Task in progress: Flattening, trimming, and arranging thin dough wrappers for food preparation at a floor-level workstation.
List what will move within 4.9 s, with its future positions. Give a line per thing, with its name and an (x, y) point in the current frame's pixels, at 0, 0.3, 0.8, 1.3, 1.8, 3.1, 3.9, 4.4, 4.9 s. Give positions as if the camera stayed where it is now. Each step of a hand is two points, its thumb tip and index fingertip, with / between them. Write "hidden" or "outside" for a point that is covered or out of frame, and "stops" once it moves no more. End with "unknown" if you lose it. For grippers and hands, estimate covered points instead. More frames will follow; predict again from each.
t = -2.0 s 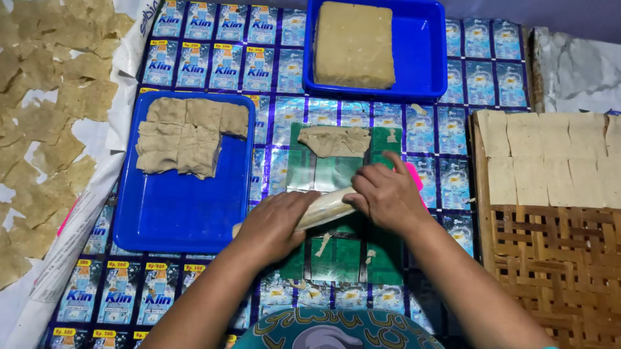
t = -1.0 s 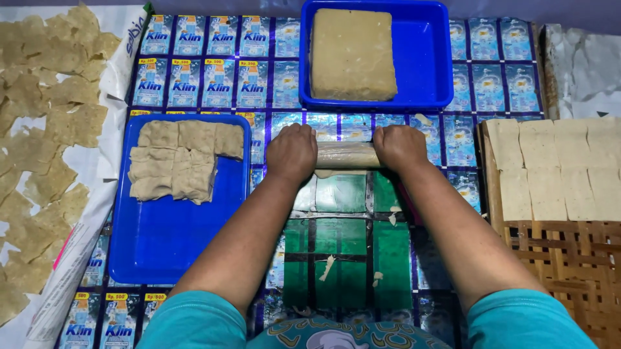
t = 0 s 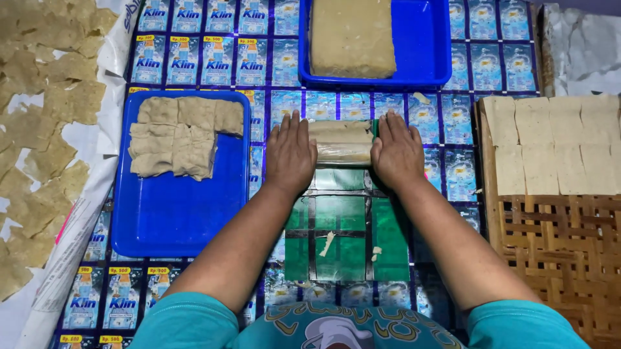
plastic-wrapped wooden rolling pin: (343, 155) (342, 157) (341, 144) (338, 156) (338, 176) (334, 153) (331, 172) (332, 146) (338, 139)
left hand: (313, 141)/(305, 122) (314, 150)/(306, 128) (306, 115)/(304, 88) (309, 145)/(301, 126) (308, 190)/(301, 165) (300, 133)/(291, 108) (306, 180)/(297, 154) (300, 116)/(291, 96) (309, 104)/(291, 86)
right hand: (378, 140)/(382, 118) (375, 147)/(382, 123) (378, 117)/(382, 101) (365, 142)/(373, 121) (365, 185)/(377, 157) (353, 121)/(370, 94) (352, 173)/(376, 143) (352, 111)/(367, 84) (410, 206)/(424, 187)

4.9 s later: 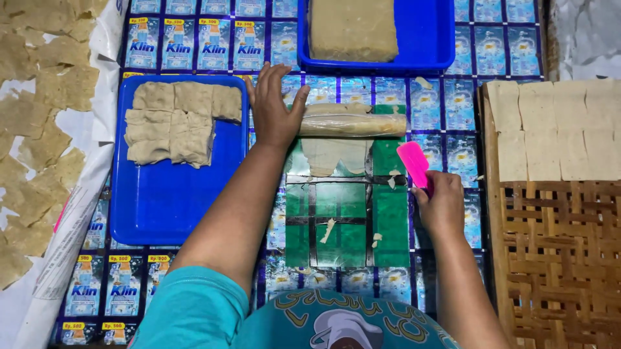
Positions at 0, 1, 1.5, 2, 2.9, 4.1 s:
plastic-wrapped wooden rolling pin: (340, 125) (337, 122) (337, 122) (337, 122) (335, 120) (336, 139)
pink plastic spatula: (419, 174) (357, 171) (426, 180) (443, 185) (448, 179) (448, 179)
left hand: (310, 88)/(290, 70) (321, 182)/(311, 170) (327, 174)/(325, 167) (328, 162)/(328, 159) (326, 151)/(330, 141) (306, 114)/(298, 92)
right hand: (412, 194)/(427, 175) (352, 171)/(358, 172) (426, 188)/(430, 191) (443, 193)/(446, 196) (386, 146)/(377, 115) (357, 115)/(369, 93)

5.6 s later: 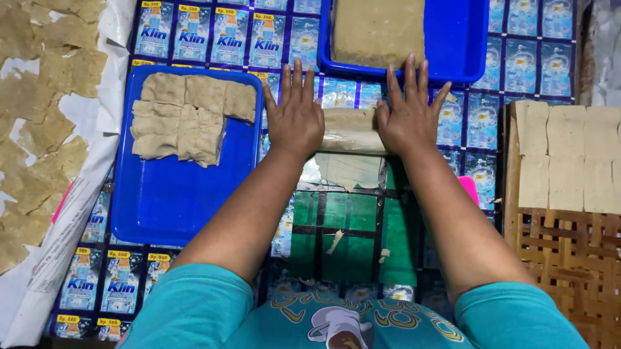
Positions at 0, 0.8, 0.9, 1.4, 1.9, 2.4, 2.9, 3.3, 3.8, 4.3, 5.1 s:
plastic-wrapped wooden rolling pin: (350, 142) (350, 184) (350, 183) (298, 147) (297, 148) (296, 145) (293, 147) (289, 150) (288, 148) (290, 147) (292, 144)
pink plastic spatula: (469, 191) (469, 191) (465, 205) (448, 180) (397, 185) (396, 164) (390, 152) (349, 193) (343, 186) (347, 150) (434, 127)
left hand: (317, 102)/(308, 69) (327, 199)/(321, 169) (324, 204)/(314, 176) (307, 199)/(313, 177) (307, 205)/(309, 180) (304, 203)/(308, 179) (302, 205)/(306, 181) stops
right hand: (381, 101)/(394, 67) (391, 187)/(398, 162) (438, 182)/(447, 169) (444, 193)/(457, 191) (394, 193)/(404, 189) (392, 164)/(404, 157) (385, 149)/(398, 142) (341, 193)/(351, 186) (334, 184)/(343, 176) (336, 146)/(347, 137) (412, 134)/(413, 132)

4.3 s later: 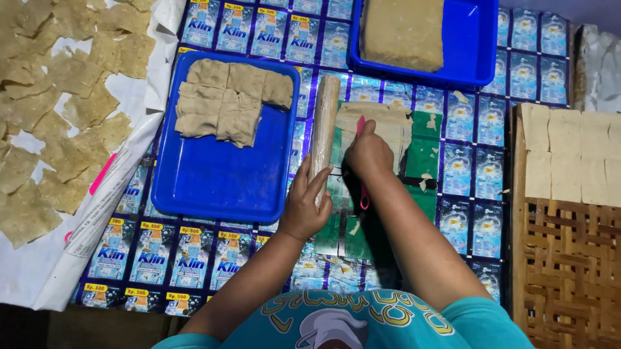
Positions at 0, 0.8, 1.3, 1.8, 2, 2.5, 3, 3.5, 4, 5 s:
pink plastic spatula: (362, 150) (446, 133) (429, 129) (395, 124) (409, 130) (443, 164) (415, 160) (403, 164) (403, 196) (427, 173)
right hand: (358, 142)/(367, 135) (426, 134)/(427, 133) (409, 132)/(408, 128) (375, 130)/(375, 123) (389, 135)/(391, 129) (426, 174)/(424, 165) (395, 163)/(393, 163) (399, 162)/(407, 162) (399, 185)/(407, 189) (419, 168)/(410, 162)

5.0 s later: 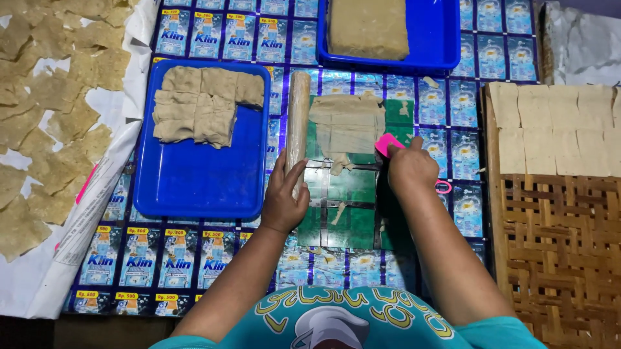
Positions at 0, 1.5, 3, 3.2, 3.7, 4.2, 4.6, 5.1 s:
pink plastic spatula: (405, 160) (397, 153) (394, 169) stops
thin rectangular dough wrapper: (352, 140) (365, 139) (484, 202) (559, 226) outside outside stops
left hand: (304, 184)/(308, 161) (362, 150)/(360, 138) (459, 187)/(451, 195) (505, 226)/(493, 214) (522, 267)/(533, 232) (527, 265)/(536, 230) stops
right hand: (396, 155)/(388, 151) (394, 147)/(398, 151) (509, 208)/(511, 199) (584, 236)/(586, 227) outside outside outside outside

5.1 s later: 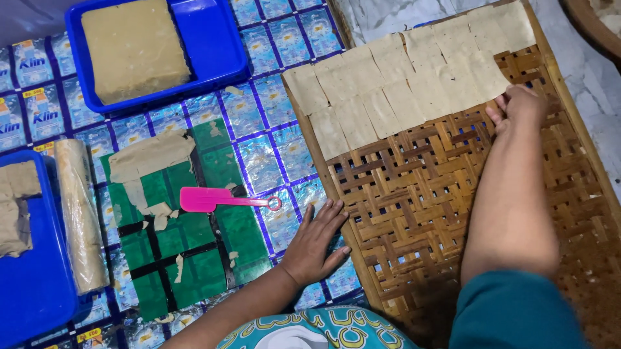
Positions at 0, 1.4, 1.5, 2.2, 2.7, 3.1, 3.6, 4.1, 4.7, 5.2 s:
plastic-wrapped wooden rolling pin: (82, 215) (82, 215) (82, 215) (82, 215) (81, 203) (84, 238) (133, 164) (147, 167) (152, 178) (153, 194)
pink plastic spatula: (224, 201) (221, 129) (205, 126) (181, 156) (230, 159) hidden hidden hidden (31, 194) (31, 194)
sheet of beige dough: (150, 156) (121, 156) (140, 151) (89, 175) (59, 186) stops
thin rectangular dough wrapper: (487, 77) (386, 98) (386, 98) hidden hidden hidden hidden hidden hidden hidden
left hand: (349, 248)/(346, 212) (106, 170)/(110, 148) (116, 163)/(122, 144) (114, 190)/(123, 175) (84, 218)/(51, 205) (116, 250)/(94, 219) (99, 162)/(92, 166) (92, 159)/(97, 164) (98, 172)/(100, 177) (107, 193)/(103, 194)
right hand: (512, 89)/(510, 83) (245, 138)/(246, 136) (228, 132)/(229, 131) (227, 156)/(201, 149) (251, 177)/(249, 156) (115, 196)/(116, 172) (154, 135)/(180, 140) (167, 136)/(187, 137) (175, 147)/(195, 151) (176, 162)/(192, 168)

